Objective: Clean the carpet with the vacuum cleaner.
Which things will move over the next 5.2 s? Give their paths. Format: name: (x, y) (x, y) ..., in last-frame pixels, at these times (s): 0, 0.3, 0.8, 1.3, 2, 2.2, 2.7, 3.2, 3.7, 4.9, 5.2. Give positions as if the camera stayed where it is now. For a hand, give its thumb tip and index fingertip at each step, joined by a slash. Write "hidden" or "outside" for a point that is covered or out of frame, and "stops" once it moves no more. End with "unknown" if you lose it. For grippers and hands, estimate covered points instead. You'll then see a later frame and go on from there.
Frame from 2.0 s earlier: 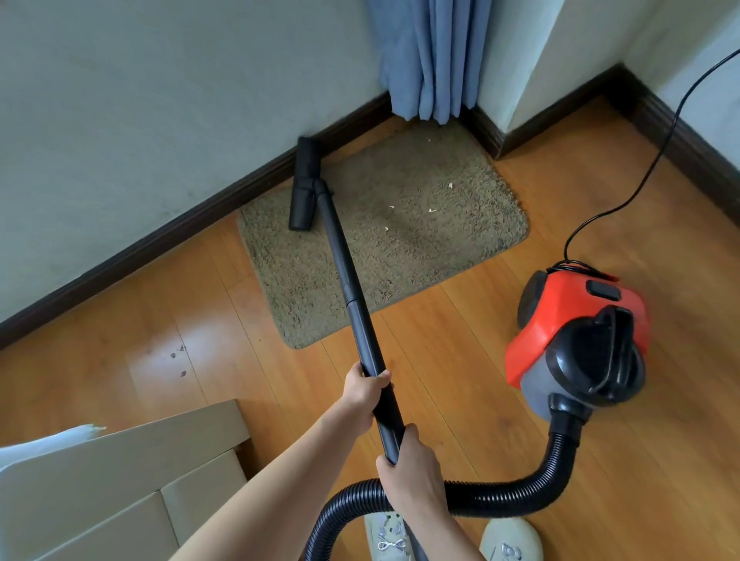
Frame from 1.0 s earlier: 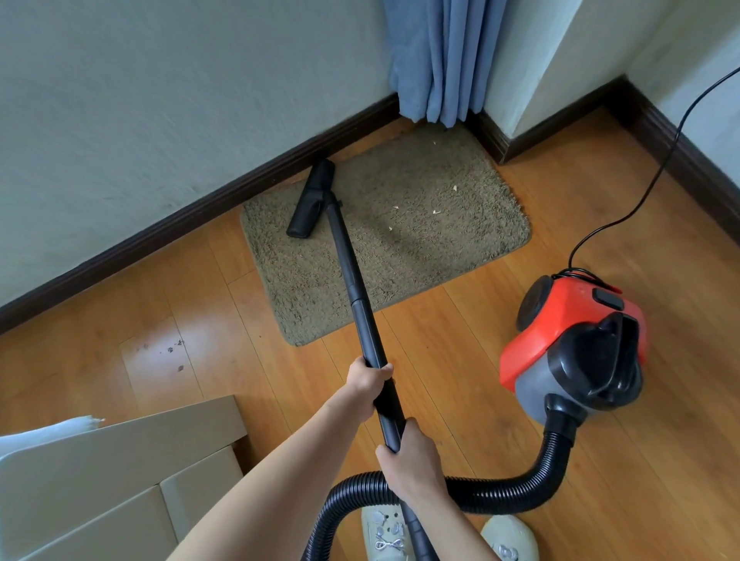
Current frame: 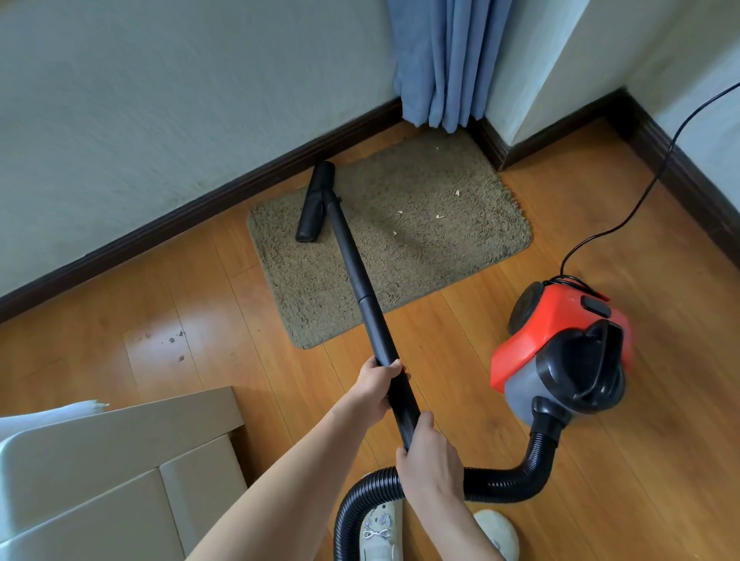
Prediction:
black vacuum wand with floor nozzle and hose: (368, 302) (362, 297) (373, 296) (369, 307) (380, 305) (404, 310) (384, 298) (386, 307) (417, 299) (388, 321) (389, 318)
left hand: (402, 364)/(399, 362) (404, 363)/(402, 358) (411, 359)/(407, 355) (406, 368)/(403, 365) (416, 368)/(411, 363) (440, 377)/(433, 371) (418, 363)/(413, 359) (422, 373)/(415, 368) (444, 367)/(437, 362) (415, 393)/(409, 381) (419, 396)/(411, 384)
right hand: (400, 435)/(416, 420) (412, 430)/(423, 411) (414, 429)/(430, 408) (411, 438)/(425, 417) (420, 437)/(433, 420) (437, 453)/(452, 440) (421, 436)/(434, 424) (424, 445)/(437, 432) (436, 444)/(452, 434) (405, 469)/(424, 456) (409, 476)/(428, 465)

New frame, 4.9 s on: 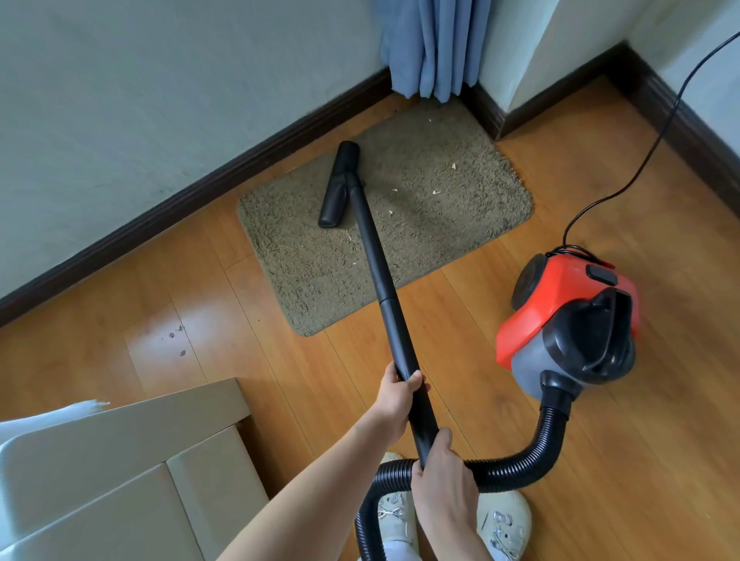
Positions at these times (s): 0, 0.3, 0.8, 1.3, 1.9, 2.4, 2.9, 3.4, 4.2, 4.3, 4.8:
black vacuum wand with floor nozzle and hose: (388, 302) (389, 298) (376, 309) (391, 307) (435, 329) (517, 340) (468, 319) (506, 291) (565, 290) (542, 283) (480, 292)
left hand: (420, 373)/(413, 362) (424, 376)/(416, 365) (421, 374)/(414, 370) (450, 365)/(438, 375) (498, 399)/(494, 404) (585, 422)/(580, 427) (533, 390)/(527, 398) (559, 368)/(556, 376) (619, 379)/(614, 386) (599, 368)/(590, 376) (547, 372)/(543, 378)
right hand: (414, 449)/(432, 436) (418, 457)/(436, 445) (428, 460)/(442, 445) (457, 451)/(466, 435) (516, 469)/(524, 456) (616, 497)/(612, 467) (558, 466)/(566, 451) (582, 438)/(584, 426) (634, 459)/(643, 449) (616, 448)/(623, 437) (571, 439)/(575, 427)

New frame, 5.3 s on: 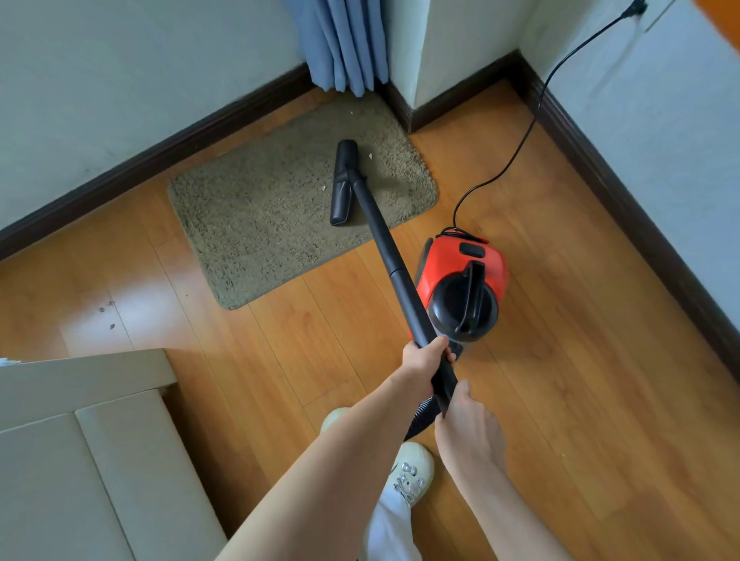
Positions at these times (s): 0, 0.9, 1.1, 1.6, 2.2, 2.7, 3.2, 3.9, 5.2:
black vacuum wand with floor nozzle and hose: (398, 273) (324, 304) (330, 311) (377, 310) (380, 302) (320, 278) (346, 277) (422, 288) (383, 304)
left hand: (449, 343)/(442, 348) (386, 355)/(380, 364) (392, 362)/(386, 371) (435, 366)/(426, 374) (439, 363)/(432, 371) (390, 326)/(386, 336) (422, 311)/(419, 321) (496, 314)/(487, 321) (440, 336)/(435, 348)
right hand: (453, 400)/(454, 396) (402, 414)/(402, 399) (404, 420)/(407, 402) (445, 424)/(451, 405) (448, 421)/(456, 405) (408, 384)/(412, 360) (458, 361)/(453, 343) (544, 354)/(530, 335) (469, 389)/(470, 376)

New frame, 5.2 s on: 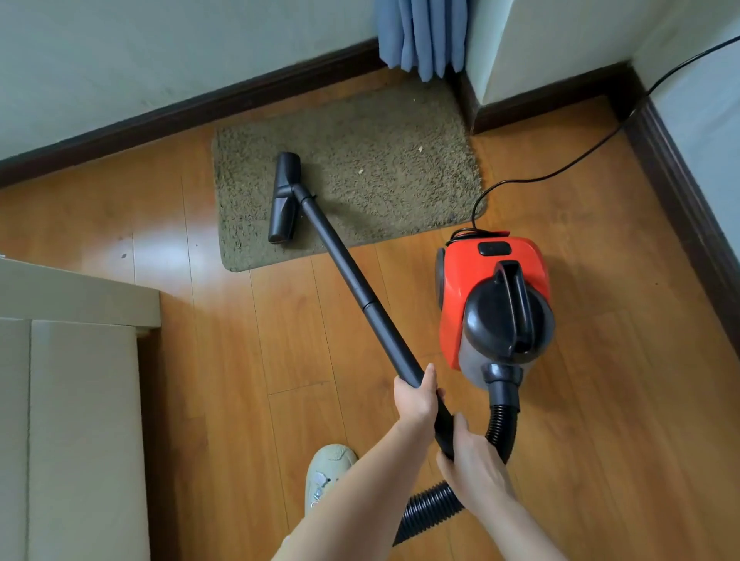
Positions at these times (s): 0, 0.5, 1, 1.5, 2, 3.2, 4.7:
black vacuum wand with floor nozzle and hose: (371, 307) (376, 333) (404, 340) (421, 299) (373, 245) (437, 305) (428, 237)
left hand: (428, 365)/(419, 377) (431, 386)/(415, 396) (466, 399)/(450, 408) (473, 369)/(447, 371) (404, 315)/(393, 325) (472, 383)/(457, 394) (446, 304)/(431, 314)
right hand: (440, 442)/(446, 427) (441, 467)/(448, 456) (478, 487)/(486, 470) (471, 460)/(478, 456) (390, 383)/(397, 379) (454, 471)/(464, 455) (416, 362)/(431, 357)

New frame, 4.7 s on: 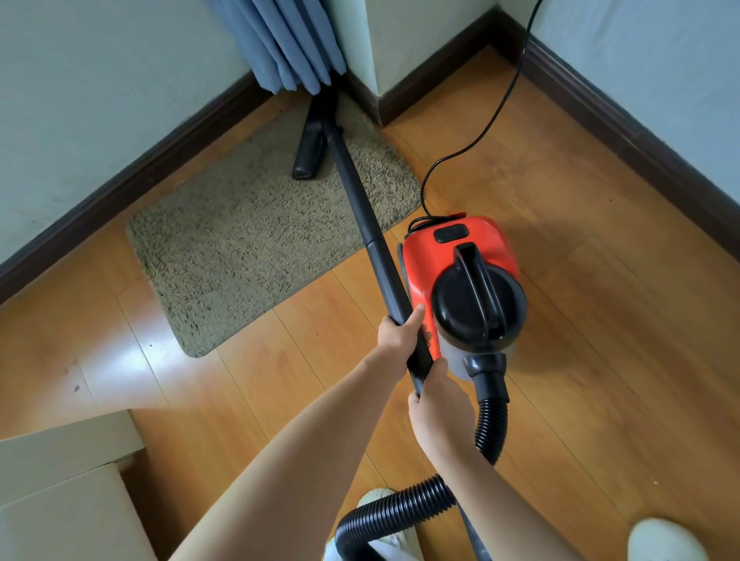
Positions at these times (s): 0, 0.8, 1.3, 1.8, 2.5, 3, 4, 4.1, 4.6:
black vacuum wand with floor nozzle and hose: (376, 246) (447, 301) (458, 300) (303, 327) (233, 320) (334, 264) (195, 354) (187, 356) (237, 325)
left hand: (423, 306)/(412, 321) (509, 370)/(496, 383) (534, 377)/(516, 390) (394, 371)/(391, 394) (313, 346)/(317, 369) (409, 312)/(403, 336) (284, 374)/(289, 398) (274, 372)/(283, 395) (322, 348)/(324, 370)
right hand: (417, 380)/(429, 368) (511, 472)/(521, 454) (544, 496)/(556, 479) (428, 476)/(429, 447) (347, 425)/(345, 401) (431, 405)/(433, 391) (333, 449)/(318, 427) (322, 446)/(307, 426) (361, 422)/(357, 393)

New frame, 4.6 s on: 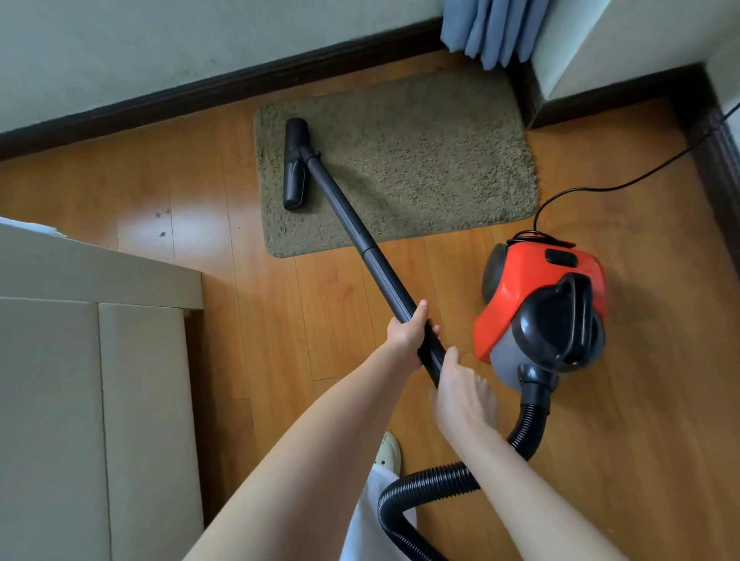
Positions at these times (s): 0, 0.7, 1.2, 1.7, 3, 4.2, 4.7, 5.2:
black vacuum wand with floor nozzle and hose: (371, 253) (514, 283) (568, 288) (452, 212) (465, 199) (481, 216) (482, 229) (469, 216)
left hand: (430, 304)/(423, 321) (565, 348)/(551, 365) (618, 371)/(590, 377) (514, 286)/(486, 300) (504, 256)/(501, 267) (517, 272)/(509, 281) (521, 288)/(513, 300) (512, 279)/(476, 299)
right hand: (443, 375)/(449, 352) (574, 433)/(582, 422) (610, 472)/(620, 460) (516, 393)/(523, 369) (554, 270)/(554, 246) (544, 272)/(553, 253) (565, 273)/(557, 271) (514, 324)/(504, 309)

